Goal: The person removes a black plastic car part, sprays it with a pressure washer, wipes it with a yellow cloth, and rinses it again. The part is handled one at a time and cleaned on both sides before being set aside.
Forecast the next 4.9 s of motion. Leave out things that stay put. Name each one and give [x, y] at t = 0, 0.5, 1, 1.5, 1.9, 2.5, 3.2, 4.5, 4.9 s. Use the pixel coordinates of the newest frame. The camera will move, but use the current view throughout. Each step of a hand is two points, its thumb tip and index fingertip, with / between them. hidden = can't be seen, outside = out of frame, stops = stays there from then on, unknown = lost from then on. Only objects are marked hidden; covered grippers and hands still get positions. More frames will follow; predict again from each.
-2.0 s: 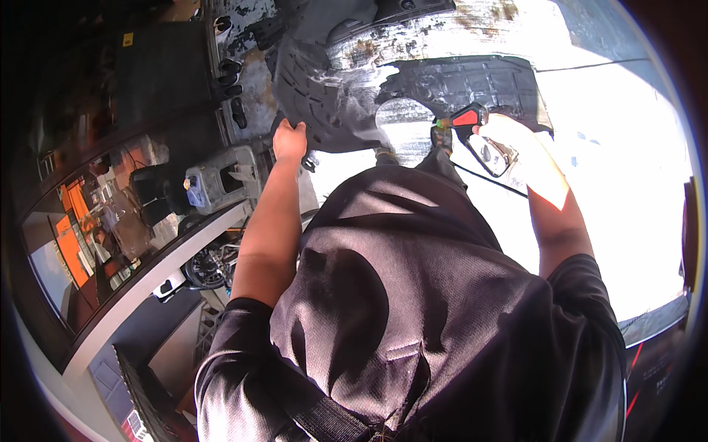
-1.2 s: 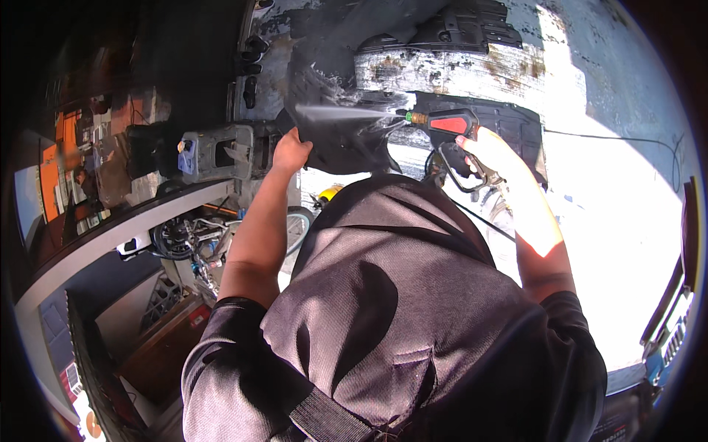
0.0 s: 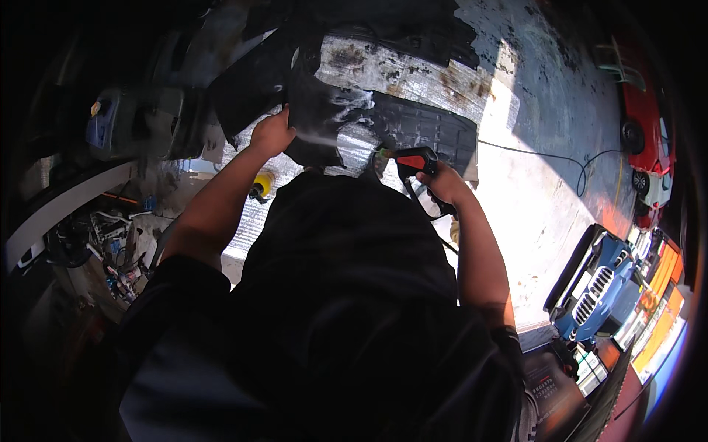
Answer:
black plastic fender liner: [337, 114] [333, 121] [344, 111] [352, 110] [361, 105] [341, 103] [336, 103] [337, 110] [352, 104]
black and red pressure washer gun: [414, 161] [403, 177] [420, 184] [412, 174] [424, 178] [407, 166] [428, 169] [443, 199] [416, 190]
left hand: [290, 131]/[285, 105] [305, 140]/[300, 120] [308, 130]/[303, 104] [313, 132]/[309, 97] [314, 131]/[311, 98] [286, 109]/[286, 86] [307, 130]/[300, 96] [287, 119]/[282, 96] [287, 147]/[270, 119]
right hand: [418, 173]/[428, 168] [399, 188]/[412, 190] [410, 191]/[424, 195] [407, 180]/[417, 186] [415, 183]/[420, 191] [407, 176]/[407, 185] [423, 170]/[420, 186] [435, 203]/[435, 216] [410, 194]/[410, 200]

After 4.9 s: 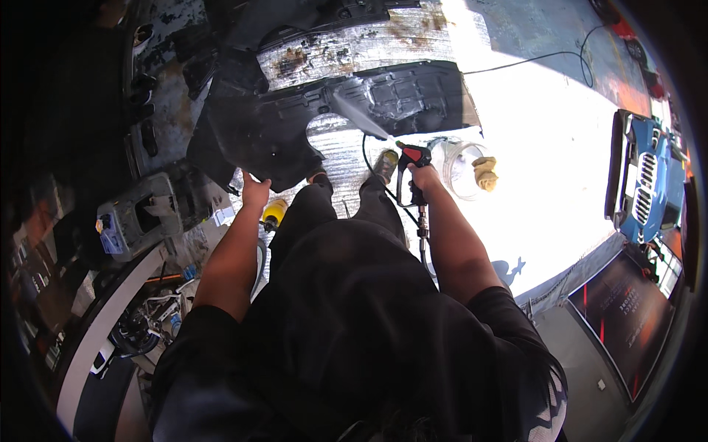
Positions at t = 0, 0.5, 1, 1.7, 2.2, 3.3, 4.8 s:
black plastic fender liner: [304, 108] [352, 88] [352, 88] [352, 88] [352, 88] [377, 97] [380, 106]
black and red pressure washer gun: [415, 156] [367, 138] [314, 130] [292, 149] [277, 123] [360, 135] [358, 120]
left hand: [269, 178]/[242, 161] [372, 184]/[358, 153] [302, 150]/[303, 124] [281, 160]/[270, 146] [274, 135]/[261, 126] [352, 141]/[348, 132] [347, 124]/[350, 113]
right hand: [410, 163]/[414, 169] [358, 141]/[361, 146] [321, 118]/[318, 123] [410, 106]/[387, 110] [401, 134]/[398, 144] [428, 144]/[415, 145] [416, 135]/[399, 135]

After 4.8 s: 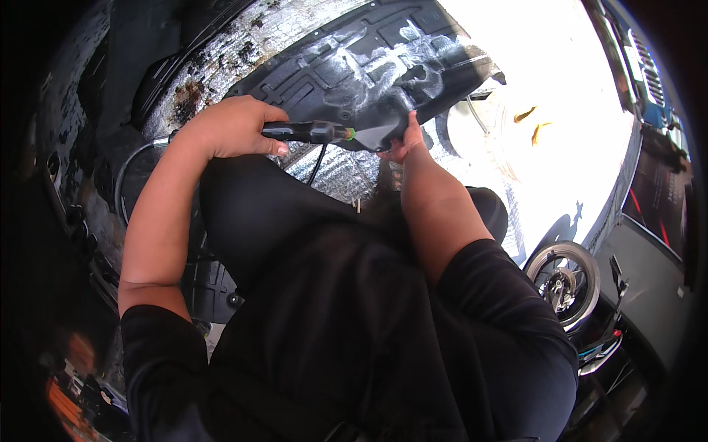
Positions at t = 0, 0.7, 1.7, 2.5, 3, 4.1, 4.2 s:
black plastic fender liner: [326, 83] [301, 91] [288, 89] [307, 74] [345, 51] [324, 71] [319, 72]
black and red pressure washer gun: [301, 133] [268, 150] [221, 140] [297, 116] [362, 98] [264, 117] [290, 123]
left hand: [283, 152]/[281, 127] [251, 175]/[246, 146] [208, 166]/[193, 146] [278, 141]/[278, 107] [341, 117]/[339, 88] [252, 142]/[238, 127] [274, 146]/[261, 126]
right hand: [413, 108]/[387, 119] [396, 102]/[383, 116] [376, 95]/[391, 103] [397, 106]/[406, 116] [394, 108]/[401, 112] [380, 96]/[396, 100] [380, 93]/[395, 94]

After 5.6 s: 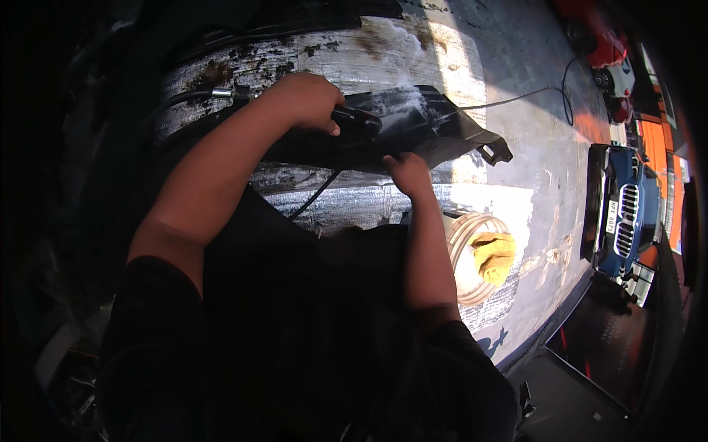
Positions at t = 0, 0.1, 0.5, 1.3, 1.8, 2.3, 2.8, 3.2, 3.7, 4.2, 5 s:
black plastic fender liner: [354, 141] [360, 141] [372, 142] [375, 135] [348, 130] [342, 129] [364, 124] [370, 138] [346, 135] [356, 134] [357, 138]
black and red pressure washer gun: [354, 119] [355, 120] [370, 119] [387, 108] [250, 119] [304, 79] [413, 73] [427, 106] [421, 124] [509, 89] [471, 51]
left hand: [332, 134]/[335, 109] [332, 133]/[334, 109] [347, 134]/[350, 110] [366, 122]/[361, 98] [237, 131]/[229, 108] [295, 90]/[274, 80] [402, 86]/[380, 71] [405, 117]/[401, 90] [397, 146]/[402, 97] [489, 117]/[494, 29] [442, 49]/[442, 18]
right hand: [384, 155]/[396, 166] [386, 156]/[396, 166] [386, 160]/[394, 166] [386, 159]/[393, 165] [378, 157]/[386, 163] [376, 152]/[383, 156] [370, 155]/[376, 162] [487, 157]/[477, 154] [484, 172]/[463, 168] [484, 138]/[483, 138] [490, 141]/[493, 135]

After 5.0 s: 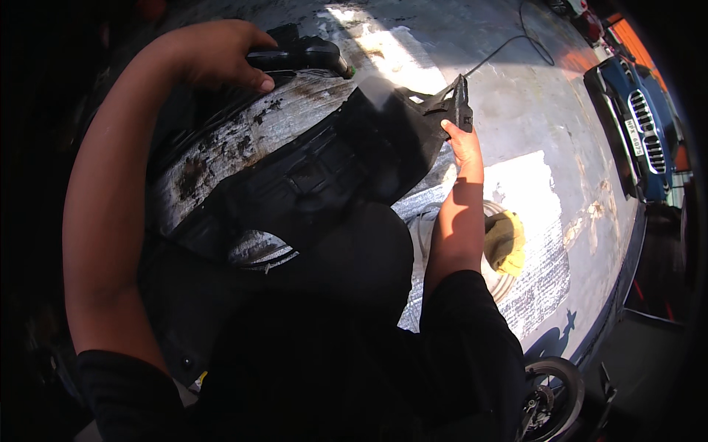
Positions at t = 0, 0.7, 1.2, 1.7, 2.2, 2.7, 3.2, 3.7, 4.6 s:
black plastic fender liner: [304, 182] [291, 193] [252, 211] [207, 233] [196, 257] [203, 266] [161, 275] [139, 90] [220, 118]
black and red pressure washer gun: [299, 59] [208, 185] [162, 217] [179, 389] [170, 411] [200, 436] outside hidden hidden
left hand: [259, 83]/[261, 53] [184, 206]/[187, 180] [141, 244]/[143, 223] [128, 413]/[136, 386] [147, 425]/[151, 424] outside/[162, 432] outside unknown
right hand: [441, 120]/[445, 114] [412, 149]/[440, 145] [361, 178]/[369, 166] [256, 187]/[255, 210] [222, 329]/[225, 309] [231, 345]/[220, 340] [169, 273]/[176, 268] [146, 46]/[148, 52] [346, 84]/[341, 95]

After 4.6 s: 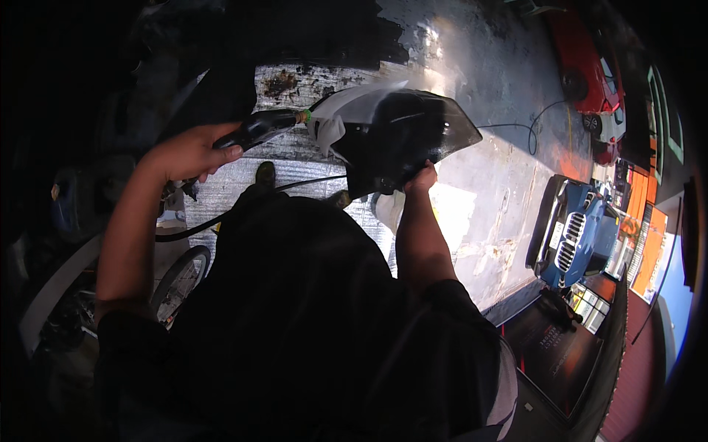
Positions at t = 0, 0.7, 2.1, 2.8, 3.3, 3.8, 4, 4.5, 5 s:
black plastic fender liner: [393, 138] [482, 96] [494, 91] [492, 87] [514, 59] [510, 46] [471, 5] [249, 51] [268, 414]
black and red pressure washer gun: [261, 128] [253, 155] [250, 172] [189, 123] [201, 138] [218, 158] [218, 158] hidden hidden
left hand: [245, 153]/[247, 132] [237, 177]/[246, 153] [248, 184]/[250, 166] [188, 145]/[178, 120] [317, 129]/[310, 92] [405, 106]/[391, 65] [405, 98]/[377, 55] [342, 238]/[258, 255] [366, 435]/[336, 440]
right hand: [427, 158]/[421, 154] [573, 133]/[568, 130] [615, 149]/[616, 149] [593, 172]/[591, 165] [610, 162]/[614, 146] unknown

